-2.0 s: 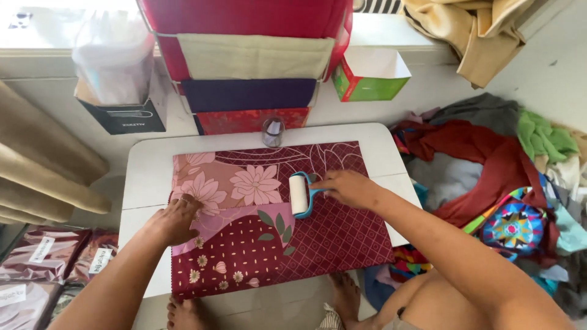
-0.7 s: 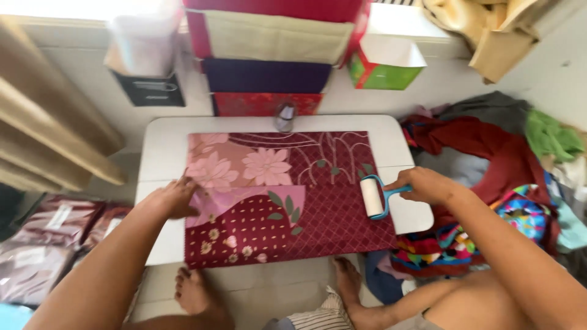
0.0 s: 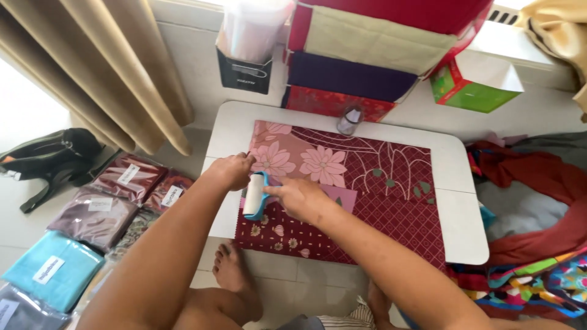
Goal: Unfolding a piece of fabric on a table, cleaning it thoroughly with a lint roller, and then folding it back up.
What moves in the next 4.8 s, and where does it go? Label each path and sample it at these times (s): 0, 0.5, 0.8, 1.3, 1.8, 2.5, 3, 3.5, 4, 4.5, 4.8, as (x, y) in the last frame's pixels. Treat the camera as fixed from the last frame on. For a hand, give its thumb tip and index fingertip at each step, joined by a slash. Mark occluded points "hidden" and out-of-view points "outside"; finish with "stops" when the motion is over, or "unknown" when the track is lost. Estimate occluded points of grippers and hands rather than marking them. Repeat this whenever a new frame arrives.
blue-handled lint roller: (260, 195) (262, 191) (324, 210) (447, 241) (361, 230) (278, 215) (411, 234) (423, 194) (422, 155) (383, 148) (375, 147)
left hand: (246, 178)/(250, 161) (249, 181)/(256, 162) (253, 206)/(256, 170) (249, 205)/(253, 170) (250, 183)/(253, 166) (247, 191)/(259, 171) (250, 201)/(258, 170) (258, 185)/(264, 159) (256, 190)/(265, 161) stops
right hand: (281, 199)/(267, 196) (286, 203)/(272, 187) (347, 225)/(333, 211) (473, 250)/(455, 238) (384, 240)/(368, 231) (304, 225)/(287, 212) (439, 245)/(423, 234) (440, 199)/(439, 189) (436, 167)/(436, 156) (404, 154)/(401, 139) (397, 151)/(386, 140)

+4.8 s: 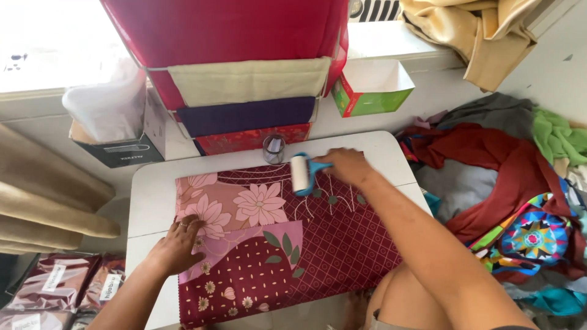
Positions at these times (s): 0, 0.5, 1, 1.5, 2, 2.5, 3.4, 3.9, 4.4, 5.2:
blue-handled lint roller: (305, 173) (332, 179) (263, 178) (200, 184) (296, 191) (374, 186) (204, 212) (331, 206) (357, 209) (399, 93)
left hand: (201, 257)/(201, 222) (204, 263)/(200, 230) (205, 267)/(202, 234) (203, 267)/(201, 234) (200, 269)/(196, 238) (188, 261)/(186, 239) (167, 249)/(176, 210) (189, 264)/(184, 237) (174, 250)/(176, 228) (268, 308)/(267, 258)
right hand: (327, 171)/(314, 163) (350, 175)/(337, 167) (269, 177)/(256, 170) (207, 185)/(195, 177) (310, 199)/(299, 192) (389, 188)/(375, 179) (217, 221)/(203, 210) (354, 218)/(338, 204) (393, 219)/(375, 205) (377, 114)/(409, 68)

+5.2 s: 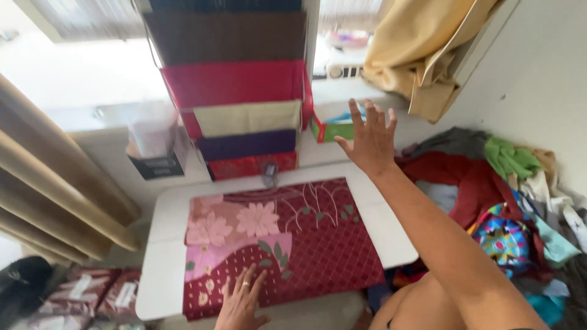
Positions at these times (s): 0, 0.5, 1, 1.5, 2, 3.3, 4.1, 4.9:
maroon floral patterned fabric: (279, 242) (279, 242) (281, 260) (285, 252) (285, 264) (275, 241) (273, 236) (271, 242)
left hand: (266, 319)/(263, 271) outside/(279, 296) (277, 324)/(278, 299) (212, 329)/(221, 321) outside (188, 236)/(189, 234) (206, 237)/(195, 226) (244, 275)/(242, 248)
right hand: (335, 143)/(351, 109) (391, 307)/(355, 287) (396, 277)/(389, 277) (405, 277)/(396, 273) (410, 290)/(403, 289) (351, 205)/(350, 203) (324, 211)/(330, 197) (314, 241)/(314, 211)

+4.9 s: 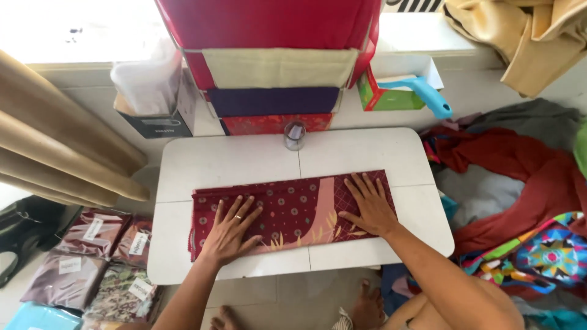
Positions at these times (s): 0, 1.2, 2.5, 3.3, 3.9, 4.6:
blue-handled lint roller: (411, 85) (417, 67) (343, 192) (389, 190) (392, 196) (371, 228)
left hand: (259, 238)/(259, 209) (251, 226)/(255, 201) (253, 242)/(247, 205) (256, 246)/(246, 208) (257, 245)/(245, 208) (254, 250)/(243, 209)
right hand: (339, 214)/(344, 180) (437, 83)/(444, 61) (363, 190)/(354, 185) (399, 207)/(400, 194) (403, 210)/(406, 199) (383, 238)/(382, 225)

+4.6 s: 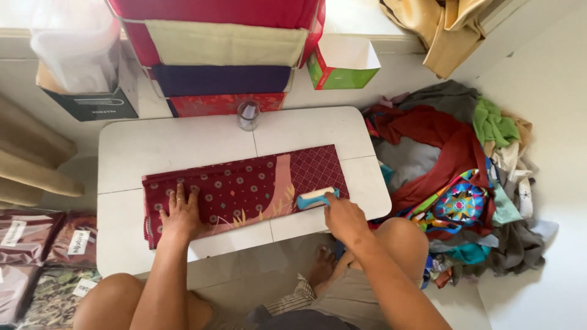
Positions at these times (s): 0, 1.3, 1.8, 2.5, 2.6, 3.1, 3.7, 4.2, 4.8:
blue-handled lint roller: (318, 198) (310, 196) (298, 192) (190, 221) (188, 221) (174, 219) (237, 176) (185, 179) (133, 180)
left hand: (209, 228)/(195, 189) (207, 229)/(194, 190) (180, 218)/(174, 192) (157, 198)/(150, 181) (158, 197)/(153, 180) (154, 199)/(156, 185) (159, 210)/(155, 174) (151, 200)/(147, 173) (125, 183)/(131, 165)
right hand: (329, 204)/(327, 194) (336, 194)/(318, 190) (324, 192)/(308, 186) (198, 232)/(189, 217) (202, 229)/(190, 216) (204, 218)/(184, 211) (258, 174)/(245, 168) (200, 171)/(188, 170) (157, 178)/(141, 173)

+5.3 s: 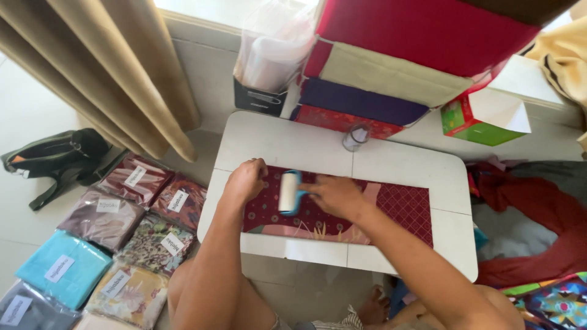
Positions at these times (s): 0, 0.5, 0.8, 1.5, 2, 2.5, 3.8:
blue-handled lint roller: (293, 192) (321, 194) (394, 195) (427, 232) (423, 229) (435, 216) (413, 238)
left hand: (257, 183)/(263, 175) (254, 196)/(259, 176) (255, 196)/(259, 172) (272, 209)/(273, 181) (269, 215)/(275, 181) (270, 220)/(275, 182) (250, 231)/(273, 182)
right hand: (314, 195)/(300, 186) (345, 199)/(332, 187) (417, 200)/(406, 195) (445, 241)/(441, 229) (440, 235)/(435, 227) (445, 236)/(443, 221) (435, 245)/(417, 234)

